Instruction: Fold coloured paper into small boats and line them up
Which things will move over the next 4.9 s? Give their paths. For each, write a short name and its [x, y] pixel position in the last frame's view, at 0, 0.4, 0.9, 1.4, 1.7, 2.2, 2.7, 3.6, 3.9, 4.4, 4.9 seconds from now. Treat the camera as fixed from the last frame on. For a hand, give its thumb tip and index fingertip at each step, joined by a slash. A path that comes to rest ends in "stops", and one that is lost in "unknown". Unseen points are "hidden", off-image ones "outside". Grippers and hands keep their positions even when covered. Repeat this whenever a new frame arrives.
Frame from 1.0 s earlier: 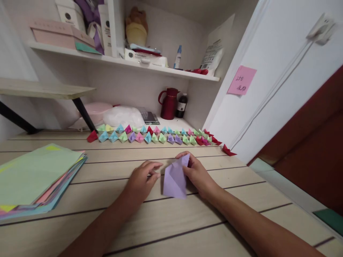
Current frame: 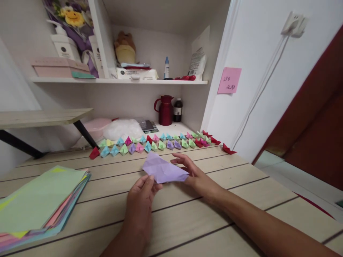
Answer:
purple folded paper: [162, 171] [163, 170] [163, 171] [164, 172] [169, 179] [185, 192] [173, 191] [167, 178] [167, 182] [173, 183] [177, 172]
left hand: [157, 175]/[154, 175] [159, 177]/[156, 177] [169, 180]/[167, 174] [165, 179]/[164, 177] [170, 182]/[168, 181] [156, 174]/[161, 175] [164, 179]/[168, 183] [172, 184]/[173, 179] [176, 193]/[173, 188] [174, 192]/[174, 195] [162, 174]/[169, 191]
right hand: [178, 179]/[174, 157] [176, 183]/[173, 154] [174, 175]/[170, 164] [171, 185]/[173, 182] [175, 191]/[169, 167] [178, 182]/[182, 183] [174, 199]/[167, 184] [176, 176]/[183, 179] [176, 182]/[174, 164] [173, 188]/[179, 188] [178, 173]/[182, 178]

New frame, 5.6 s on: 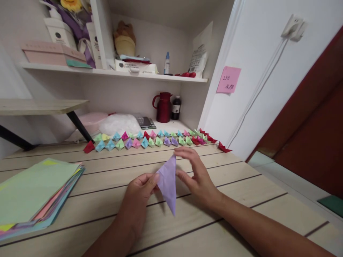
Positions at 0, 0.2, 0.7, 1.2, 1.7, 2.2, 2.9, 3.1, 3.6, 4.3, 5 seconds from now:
purple folded paper: [168, 181] [167, 177] [168, 177] [176, 180] [174, 179] [175, 180] [172, 179] [172, 179] [173, 179] [173, 198] [168, 209]
left hand: [161, 174]/[163, 180] [160, 174]/[162, 176] [160, 172]/[161, 177] [165, 172]/[171, 176] [166, 171]/[173, 172] [167, 173]/[173, 171] [164, 171]/[169, 172] [162, 170]/[169, 169] [166, 171]/[171, 169] [159, 182]/[160, 180] [156, 205]/[161, 194]
right hand: [178, 169]/[175, 156] [184, 158]/[175, 153] [166, 181]/[174, 185] [186, 155]/[176, 156] [183, 167]/[178, 159] [183, 171]/[178, 163] [182, 166]/[176, 164] [184, 165]/[177, 165] [181, 171]/[178, 162] [171, 191]/[170, 183] [176, 199]/[163, 198]

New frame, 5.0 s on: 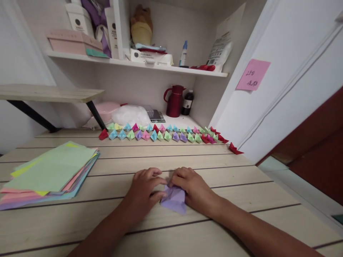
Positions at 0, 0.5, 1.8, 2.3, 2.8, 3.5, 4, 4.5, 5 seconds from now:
purple folded paper: [174, 198] [176, 199] [177, 197] [179, 197] [178, 197] [184, 215] [183, 206] [185, 196] [184, 172]
left hand: [163, 193]/[168, 185] [165, 195]/[171, 192] [161, 198]/[171, 201] [159, 202]/[172, 205] [177, 181]/[176, 173] [176, 203]/[175, 200] [174, 192]/[173, 196] [181, 186]/[179, 192] [179, 173]/[177, 175]
right hand: [181, 191]/[169, 188] [187, 190]/[179, 195] [176, 190]/[181, 184] [185, 190]/[184, 185] [185, 190]/[182, 184] [184, 188]/[182, 180] [181, 194]/[181, 184] [185, 187]/[184, 182] [189, 186]/[188, 167]

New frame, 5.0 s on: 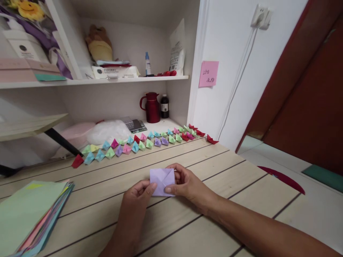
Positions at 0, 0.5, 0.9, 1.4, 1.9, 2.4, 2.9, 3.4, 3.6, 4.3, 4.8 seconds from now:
purple folded paper: [162, 181] [164, 187] [165, 194] [163, 200] [164, 194] [165, 194] [162, 195] [163, 195] [162, 196] [157, 193] [154, 192]
left hand: [158, 184]/[158, 186] [161, 193]/[163, 191] [151, 188]/[160, 186] [163, 211]/[165, 204] [157, 195]/[158, 202] [156, 196]/[154, 201] [155, 194]/[159, 187] [157, 203]/[162, 195] [158, 209]/[160, 194] [152, 191]/[154, 196] [149, 186]/[152, 189]
right hand: [166, 195]/[166, 175] [164, 192]/[171, 189] [173, 194]/[168, 197] [174, 203]/[166, 204] [170, 197]/[172, 195] [169, 196]/[170, 188] [171, 194]/[163, 192] [172, 196]/[163, 191] [169, 204]/[163, 192] [158, 203]/[163, 194] [160, 185]/[161, 187]

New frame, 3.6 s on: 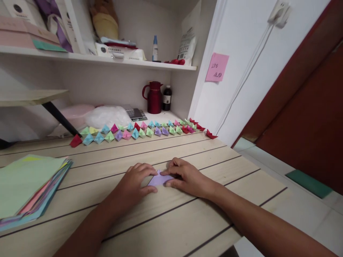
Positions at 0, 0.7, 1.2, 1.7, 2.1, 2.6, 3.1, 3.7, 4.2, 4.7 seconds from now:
purple folded paper: [160, 179] [156, 175] [152, 174] [151, 153] [149, 158] [146, 161] [143, 160] [148, 161] [149, 163] [154, 159]
left hand: [155, 190]/[158, 177] [151, 174]/[152, 179] [148, 168]/[151, 172] [149, 165]/[150, 165] [153, 165]/[148, 164] [140, 166]/[144, 161] [135, 165]/[139, 156] [138, 165]/[141, 158] [140, 166]/[144, 158] [145, 160]/[141, 149]
right hand: [167, 186]/[161, 175] [156, 184]/[161, 177] [159, 169]/[160, 171] [156, 156]/[159, 159] [153, 160]/[157, 165] [152, 164]/[148, 161] [151, 163]/[150, 156] [156, 164]/[153, 162] [156, 163]/[152, 161] [162, 155]/[153, 155]

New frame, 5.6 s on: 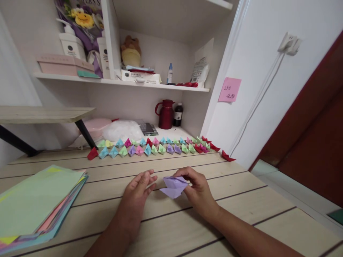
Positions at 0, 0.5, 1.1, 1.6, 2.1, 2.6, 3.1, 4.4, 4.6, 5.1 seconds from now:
purple folded paper: [175, 187] [169, 190] [169, 181] [172, 183] [168, 192] [170, 191] [165, 192] [163, 183] [163, 181] [162, 183]
left hand: [150, 173]/[154, 179] [158, 182]/[155, 179] [160, 188]/[164, 184] [163, 192]/[169, 188] [163, 180]/[168, 177] [163, 182]/[166, 181] [149, 170]/[159, 174] [158, 177]/[162, 178] [158, 176]/[161, 176] [159, 177]/[155, 178]
right hand: [179, 181]/[175, 181] [177, 186]/[174, 184] [177, 181]/[177, 180] [178, 181]/[170, 182] [177, 188]/[163, 189] [174, 187]/[164, 180] [176, 185]/[169, 187] [173, 176]/[163, 178] [179, 173]/[170, 189] [166, 184]/[173, 193]

